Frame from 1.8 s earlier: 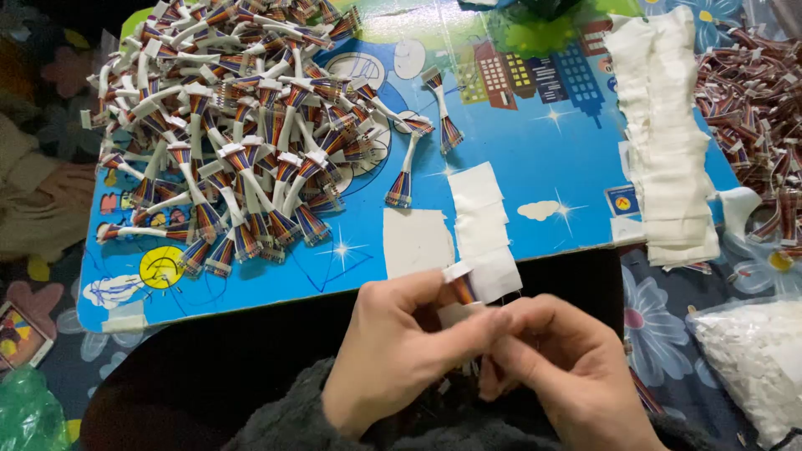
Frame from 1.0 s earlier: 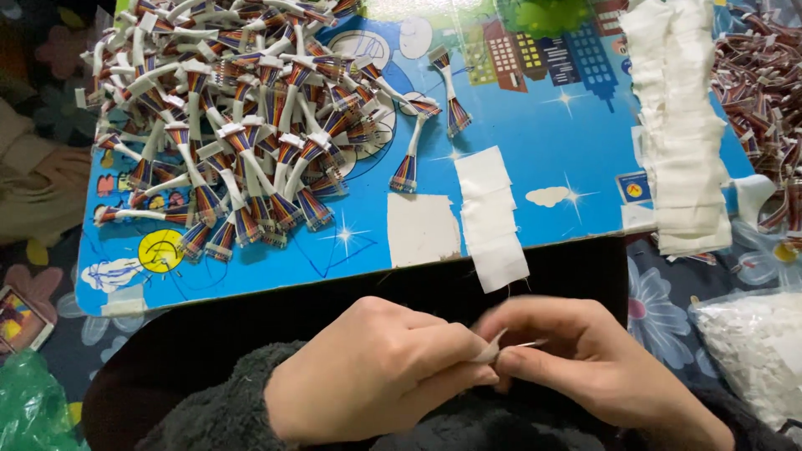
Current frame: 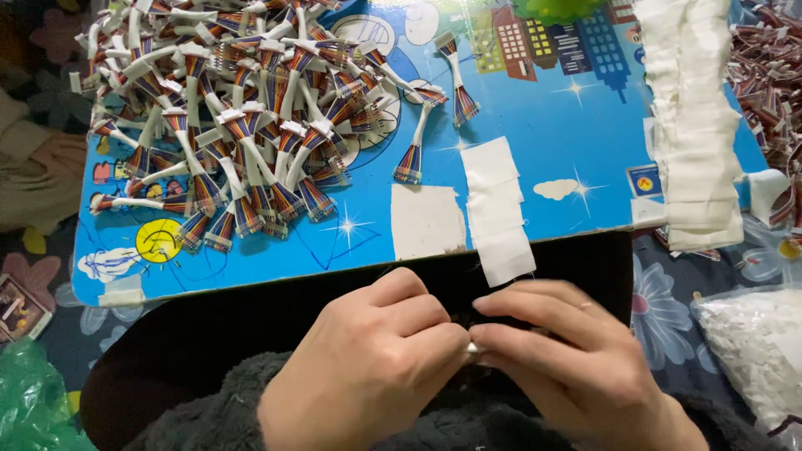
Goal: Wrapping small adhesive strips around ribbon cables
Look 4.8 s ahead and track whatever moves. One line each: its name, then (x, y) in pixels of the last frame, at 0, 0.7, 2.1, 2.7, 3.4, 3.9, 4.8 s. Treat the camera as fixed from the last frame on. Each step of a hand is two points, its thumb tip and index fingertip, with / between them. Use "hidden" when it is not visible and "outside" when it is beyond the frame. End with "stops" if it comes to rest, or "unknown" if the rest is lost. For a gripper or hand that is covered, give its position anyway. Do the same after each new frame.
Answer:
ribbon cable with white connectors: (471, 350) (263, 186) hidden hidden hidden hidden hidden
ribbon cable with white connectors: hidden hidden (463, 323) (529, 241) (514, 255) (515, 260) (579, 239)
left hand: (476, 339)/(435, 360) (255, 169)/(251, 233) (464, 313)/(471, 251) (454, 161)/(453, 174) (458, 193)/(458, 190) (462, 120)/(453, 132) (504, 198)/(492, 224)
right hand: (491, 350)/(480, 332) (432, 372)/(444, 350) (477, 342)/(447, 370) (535, 256)/(517, 248) (529, 263)/(519, 269) (528, 269)/(521, 276) (584, 248)/(564, 268)

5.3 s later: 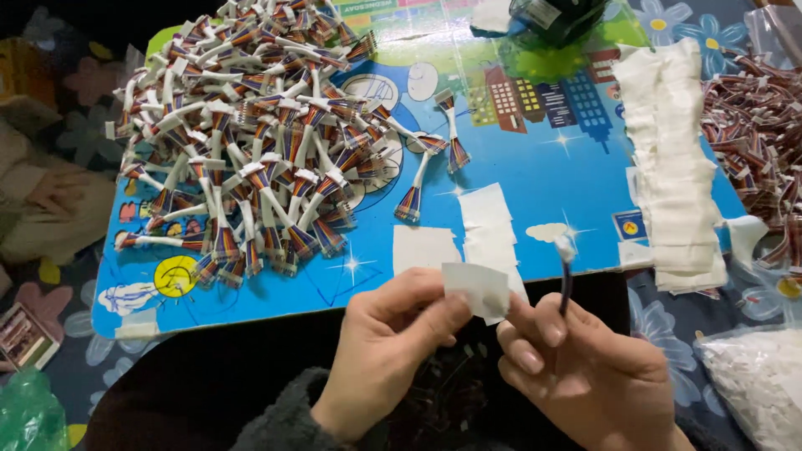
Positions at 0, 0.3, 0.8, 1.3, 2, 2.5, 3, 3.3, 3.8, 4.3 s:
ribbon cable with white connectors: (565, 298) (509, 315) (489, 311) (465, 366) (480, 370) (463, 382) (458, 378) (466, 378) (427, 339) (306, 171)
white adhesive strip: (476, 291) (502, 344) (474, 320) (471, 342) (473, 367) (462, 382) (457, 378) (464, 378) hidden hidden
left hand: (464, 303)/(478, 291) (513, 349)/(493, 357) (500, 321)/(460, 346) (462, 390)/(496, 344) (467, 383)/(464, 389) (461, 389)/(453, 392) (461, 375)/(440, 390) (464, 367)/(433, 383) (425, 326)/(426, 345) (358, 297)/(346, 262)
right hand: (570, 311)/(566, 340) (511, 332)/(488, 312) (507, 336)/(497, 326) (491, 372)/(489, 367) (491, 376)/(472, 334) (482, 395)/(471, 377) (491, 390)/(472, 371) (474, 393)/(472, 371) (464, 373)/(431, 352) (454, 363)/(447, 365)

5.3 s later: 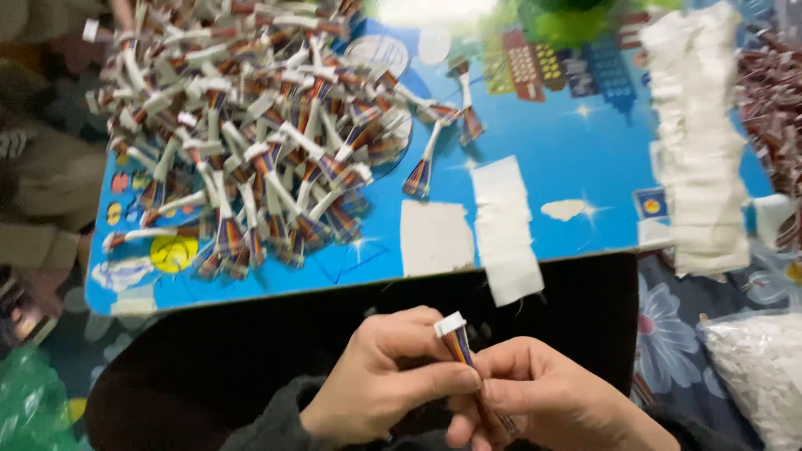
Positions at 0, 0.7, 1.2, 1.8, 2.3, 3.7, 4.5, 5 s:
ribbon cable with white connectors: (476, 376) (569, 284) (585, 286) (515, 295) (492, 303) (491, 355) (475, 343) (482, 329)
white adhesive strip: hidden hidden (539, 344) (503, 322) (495, 321) (496, 350) (476, 344) (492, 330)
left hand: (477, 375)/(466, 384) (492, 209)/(472, 210) (538, 331)/(493, 327) (523, 312)/(490, 322) (514, 291)/(460, 316) (489, 366)/(473, 361) (482, 335)/(441, 349) (500, 387)/(499, 293)
right hand: (489, 386)/(463, 411) (565, 305)/(545, 316) (580, 300)/(559, 314) (520, 326)/(500, 320) (507, 339)/(504, 323) (507, 355)/(498, 358) (499, 355)/(484, 332) (522, 341)/(497, 345)

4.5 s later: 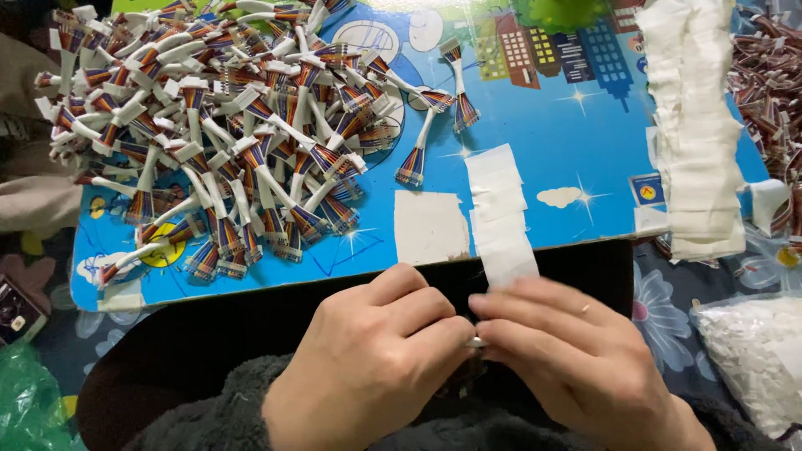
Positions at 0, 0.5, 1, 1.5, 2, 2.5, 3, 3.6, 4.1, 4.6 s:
ribbon cable with white connectors: (476, 342) (484, 328) (359, 257) (283, 214) stops
white adhesive strip: (476, 342) (492, 327) hidden hidden hidden hidden hidden hidden hidden hidden
ribbon cable with white connectors: hidden hidden hidden (454, 388) (473, 310) (485, 304) (546, 241) (563, 237) (555, 257) (518, 288)
white adhesive strip: hidden hidden hidden hidden hidden hidden hidden hidden (526, 307) (504, 320)
left hand: (482, 332)/(440, 347) (501, 386)/(500, 290) (291, 177)/(251, 153) (471, 360)/(479, 344) (484, 297)/(473, 302) (496, 318)/(489, 320) (498, 241)/(476, 240) (503, 250)/(481, 249) (526, 295)/(488, 287) (521, 298)/(488, 315)
right hand: (499, 352)/(484, 329) (523, 337)/(497, 342) (467, 336)/(453, 318) (488, 363)/(480, 369) (489, 312)/(473, 307) (494, 318)/(490, 351) (552, 252)/(534, 251) (567, 244)/(549, 242) (564, 264)/(534, 265) (522, 292)/(508, 276)

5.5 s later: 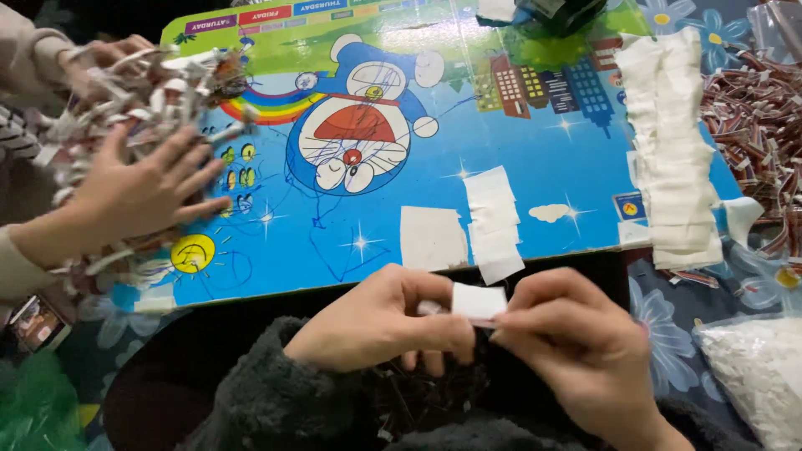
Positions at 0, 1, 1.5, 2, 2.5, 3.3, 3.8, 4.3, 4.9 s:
ribbon cable with white connectors: (479, 321) (470, 328) (463, 341) (390, 232) (336, 195) stops
white adhesive strip: (479, 301) (470, 328) (463, 341) hidden hidden hidden hidden hidden hidden
ribbon cable with white connectors: hidden hidden hidden hidden hidden (479, 321) (492, 324) (532, 264) (551, 254)
left hand: (473, 338)/(474, 349) (468, 325)/(456, 331) (473, 331)/(427, 351) (407, 232)/(398, 249) (451, 298)/(442, 271) (493, 314)/(487, 254) (492, 316)/(498, 314) (483, 241)/(468, 242) (493, 243)/(471, 243)
right hand: (503, 332)/(499, 328) (482, 342)/(474, 328) (490, 346)/(473, 327) (467, 327)/(461, 311) (474, 349)/(477, 349) (494, 317)/(485, 325) (502, 329)/(480, 348) (539, 274)/(520, 273) (555, 262)/(545, 264)

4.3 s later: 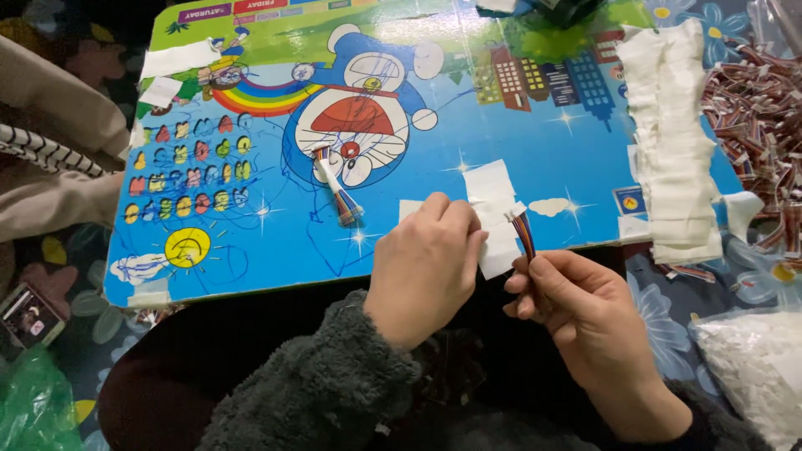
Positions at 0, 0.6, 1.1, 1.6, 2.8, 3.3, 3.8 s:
ribbon cable with white connectors: (531, 257) (550, 247) (550, 249) (519, 260) (470, 311) (486, 315) (477, 314)
white adhesive strip: hidden hidden (520, 284) (497, 290) (479, 289) (487, 311) (478, 314)
left hand: (482, 233)/(467, 234) (492, 236)/(470, 235) (520, 280)/(488, 278) (507, 282)/(488, 299) (489, 329)/(489, 321) (486, 356)/(463, 330) (470, 312)/(465, 314)
right hand: (538, 267)/(519, 266) (554, 255)/(544, 256) (556, 260)/(540, 255) (526, 269)/(507, 259) (504, 321)/(499, 319) (497, 316)/(501, 320) (493, 325)/(483, 305)

